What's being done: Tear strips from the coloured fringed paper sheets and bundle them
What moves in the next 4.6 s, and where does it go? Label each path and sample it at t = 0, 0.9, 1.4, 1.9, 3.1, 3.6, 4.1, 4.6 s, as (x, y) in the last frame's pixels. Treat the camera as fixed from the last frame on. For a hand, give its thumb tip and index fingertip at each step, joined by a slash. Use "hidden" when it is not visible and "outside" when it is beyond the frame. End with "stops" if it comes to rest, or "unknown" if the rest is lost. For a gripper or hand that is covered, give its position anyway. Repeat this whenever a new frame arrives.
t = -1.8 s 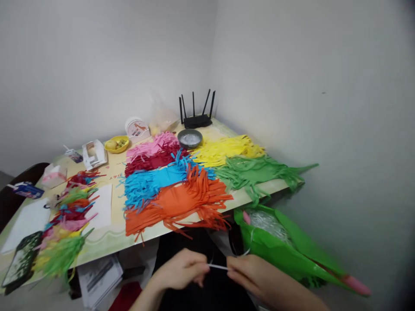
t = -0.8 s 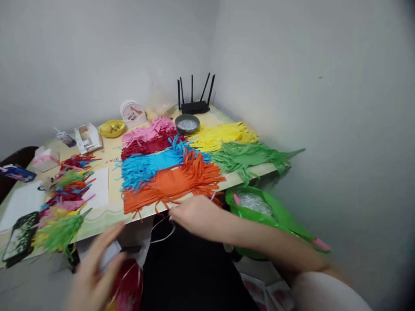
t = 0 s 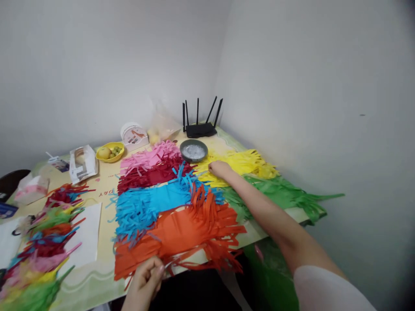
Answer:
thin white ribbon string: (166, 268) hidden hidden (169, 267) (231, 276) outside (155, 277) (162, 252)
right hand: (207, 173)/(209, 169) (211, 171)/(208, 166) (214, 165)/(215, 161) (212, 180)/(215, 176) (194, 210)/(192, 204) (284, 183)/(275, 176) (150, 288)/(159, 272) (163, 239)/(162, 241)

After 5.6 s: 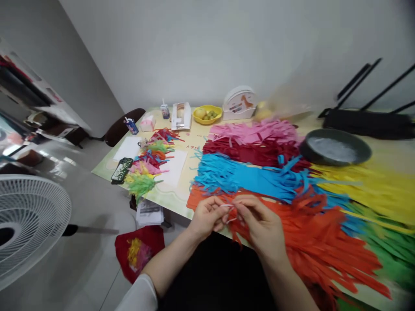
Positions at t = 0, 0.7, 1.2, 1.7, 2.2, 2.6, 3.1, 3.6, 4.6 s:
thin white ribbon string: (229, 211) (192, 206) (175, 189) (171, 186) (165, 188) (170, 187) (190, 196) hidden hidden
large multicoloured tassel bunch: (144, 173) (142, 172) (144, 171) (142, 170) (138, 168) (141, 171) (164, 181) (223, 186) (232, 181)
left hand: (230, 208)/(225, 211) (150, 185)/(153, 182) (154, 184)/(158, 176) (150, 184)/(157, 176) (149, 182)/(155, 170) (149, 178)/(153, 173) (165, 165)/(166, 165) (220, 186)/(231, 177) (233, 193)/(247, 188)
right hand: (235, 205)/(233, 207) (192, 188)/(189, 190) (166, 160)/(167, 156) (159, 169)/(161, 166) (154, 175)/(156, 173) (168, 168)/(169, 168) (198, 178)/(194, 175) (257, 193)/(262, 189) (255, 184)/(248, 183)

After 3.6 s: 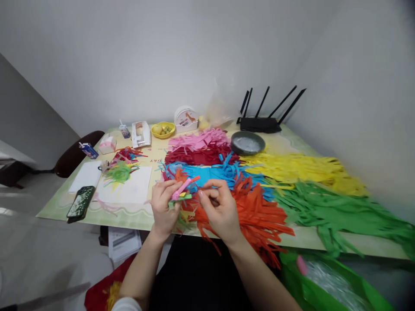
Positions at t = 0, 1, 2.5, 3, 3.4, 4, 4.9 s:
large multicoloured tassel bunch: (178, 194) (191, 181) (182, 196) (184, 194) (184, 195) stops
left hand: (176, 194)/(182, 185) (188, 198)/(195, 190) (187, 185)/(184, 183) (187, 186)/(186, 181) (185, 185)/(185, 181) (184, 186)/(185, 181) (183, 189)/(185, 186)
right hand: (200, 193)/(203, 189) (199, 186)/(197, 186) (192, 185)/(196, 182) (194, 185)/(198, 185) (196, 186)/(201, 185) (196, 187)/(196, 186) (200, 188)/(200, 194)

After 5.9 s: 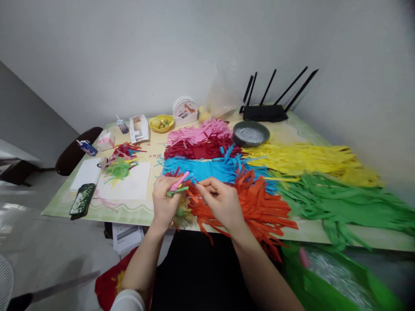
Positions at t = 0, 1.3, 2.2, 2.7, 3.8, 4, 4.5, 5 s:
large multicoloured tassel bunch: (181, 197) (181, 198) (185, 200) (189, 198) (188, 212) (190, 207) (189, 205) (191, 203)
left hand: (181, 187)/(184, 182) (173, 174)/(172, 176) (182, 187)/(184, 180) (183, 194)/(191, 183) (183, 185)/(187, 184) (181, 185)/(183, 181) (182, 190)/(187, 184) (183, 198)/(196, 191)
right hand: (197, 187)/(199, 194) (200, 171)/(197, 169) (194, 190)/(197, 195) (196, 187)/(196, 176) (198, 181)/(195, 182) (199, 186)/(201, 181) (198, 191)/(203, 190) (198, 186)/(195, 180)

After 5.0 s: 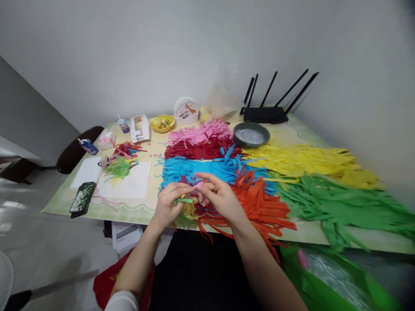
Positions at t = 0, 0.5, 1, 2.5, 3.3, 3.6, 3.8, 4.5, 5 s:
thin white ribbon string: hidden (237, 175) (220, 172) hidden hidden hidden hidden hidden hidden
large multicoloured tassel bunch: (191, 202) (197, 200) (204, 203) (192, 207) (189, 206) (188, 213) (189, 213) (191, 212) (200, 214)
left hand: (183, 197)/(196, 190) (180, 182)/(184, 180) (218, 215)/(221, 206) (186, 199)/(191, 188) (171, 181)/(172, 184) (172, 183)/(180, 189) (177, 186)/(179, 188) (181, 190)/(182, 189) (190, 197)/(191, 198)
right hand: (198, 185)/(195, 180) (255, 153)/(259, 157) (223, 151)/(224, 151) (196, 192)/(194, 189) (203, 182)/(199, 182) (190, 191)/(185, 191) (192, 192)/(188, 193) (192, 192)/(188, 195) (195, 180)/(197, 181)

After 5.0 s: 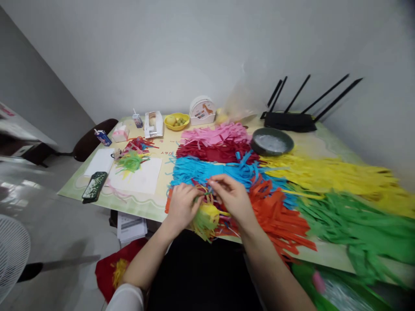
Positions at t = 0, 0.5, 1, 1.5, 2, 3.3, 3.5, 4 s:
thin white ribbon string: hidden (221, 197) (218, 189) (218, 187) (218, 190) hidden hidden hidden
small multicoloured tassel bunch: (134, 154) (132, 152) (133, 146) (136, 145) (134, 143) (188, 206) (190, 205) (199, 214)
left hand: (203, 198)/(203, 199) (141, 162)/(143, 153) (139, 158)/(143, 155) (146, 152)/(145, 146) (145, 139)/(143, 137) (186, 178)/(184, 174) (183, 179)/(186, 171) (185, 183)/(187, 175)
right hand: (212, 181)/(213, 182) (238, 175)/(241, 175) (232, 171)/(237, 174) (230, 170)/(235, 175) (234, 174)/(236, 177) (208, 180)/(202, 181) (218, 178)/(213, 176) (208, 183)/(204, 185)

